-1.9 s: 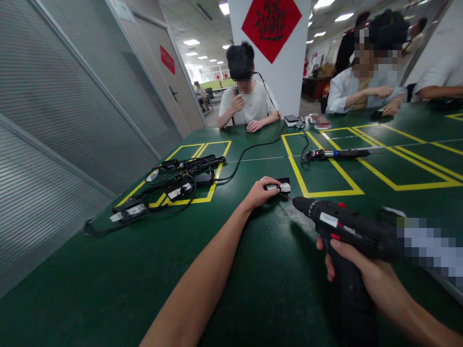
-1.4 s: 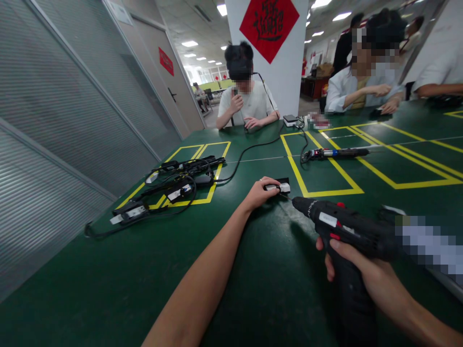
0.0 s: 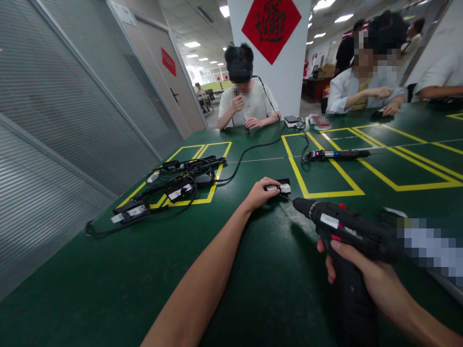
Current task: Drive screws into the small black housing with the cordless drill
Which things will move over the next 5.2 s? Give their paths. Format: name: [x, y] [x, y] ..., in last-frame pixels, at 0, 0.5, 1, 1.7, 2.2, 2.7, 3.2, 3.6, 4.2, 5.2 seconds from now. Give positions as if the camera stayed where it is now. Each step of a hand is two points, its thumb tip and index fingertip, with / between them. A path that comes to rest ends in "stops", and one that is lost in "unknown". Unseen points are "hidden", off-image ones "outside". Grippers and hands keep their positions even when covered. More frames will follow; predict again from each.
right hand: [334, 237]/[327, 250] [334, 237]/[325, 251] [333, 238]/[324, 250] [333, 236]/[325, 251] [333, 236]/[324, 250] [333, 236]/[323, 250] [332, 237]/[324, 251] [336, 243]/[325, 251] [335, 238]/[323, 243] [333, 234]/[321, 241]

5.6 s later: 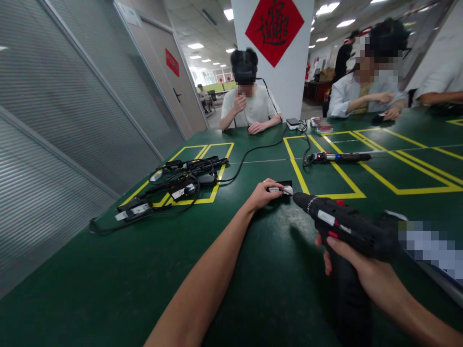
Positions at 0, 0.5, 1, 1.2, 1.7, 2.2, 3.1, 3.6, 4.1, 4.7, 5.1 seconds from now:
right hand: [330, 235]/[321, 241] [320, 237]/[325, 262] [328, 236]/[323, 247] [329, 235]/[324, 247] [330, 235]/[325, 247] [330, 236]/[321, 239] [332, 237]/[322, 236] [333, 235]/[323, 230] stops

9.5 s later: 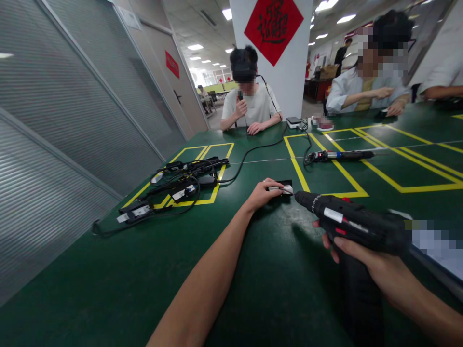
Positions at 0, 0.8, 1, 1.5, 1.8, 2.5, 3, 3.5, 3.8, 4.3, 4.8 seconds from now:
left hand: [282, 192]/[284, 187] [281, 192]/[284, 187] [282, 192]/[284, 187] [282, 192]/[284, 187] [281, 192]/[284, 187] [281, 193]/[284, 187] [282, 192]/[285, 187] [282, 192]/[284, 187] [282, 193]/[284, 187] [282, 192]/[284, 187] [283, 193]/[280, 177]
right hand: [336, 234]/[325, 227] [336, 234]/[325, 226] [336, 234]/[326, 233] [337, 233]/[327, 230] [337, 234]/[326, 229] [336, 233]/[324, 215] [336, 232]/[325, 215] [338, 233]/[327, 230] stops

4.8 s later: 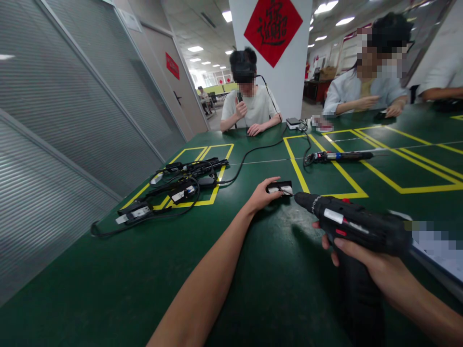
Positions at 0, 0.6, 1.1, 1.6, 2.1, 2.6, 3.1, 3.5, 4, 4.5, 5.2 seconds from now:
left hand: [282, 193]/[280, 177] [283, 193]/[281, 181] [283, 193]/[281, 182] [282, 194]/[281, 181] [282, 196]/[282, 181] [281, 193]/[282, 181] [282, 192]/[284, 187] stops

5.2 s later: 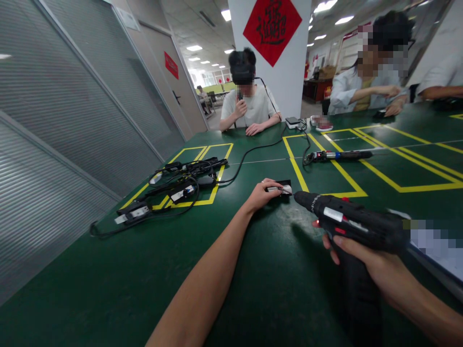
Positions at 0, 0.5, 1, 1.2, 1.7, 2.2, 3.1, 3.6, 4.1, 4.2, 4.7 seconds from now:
right hand: [337, 232]/[327, 234] [337, 233]/[326, 227] [336, 233]/[325, 226] [336, 232]/[326, 228] [336, 232]/[325, 224] [336, 231]/[325, 223] [337, 233]/[327, 229] [338, 232]/[326, 228] [336, 231]/[326, 230] [336, 232]/[326, 231] [336, 231]/[327, 227]

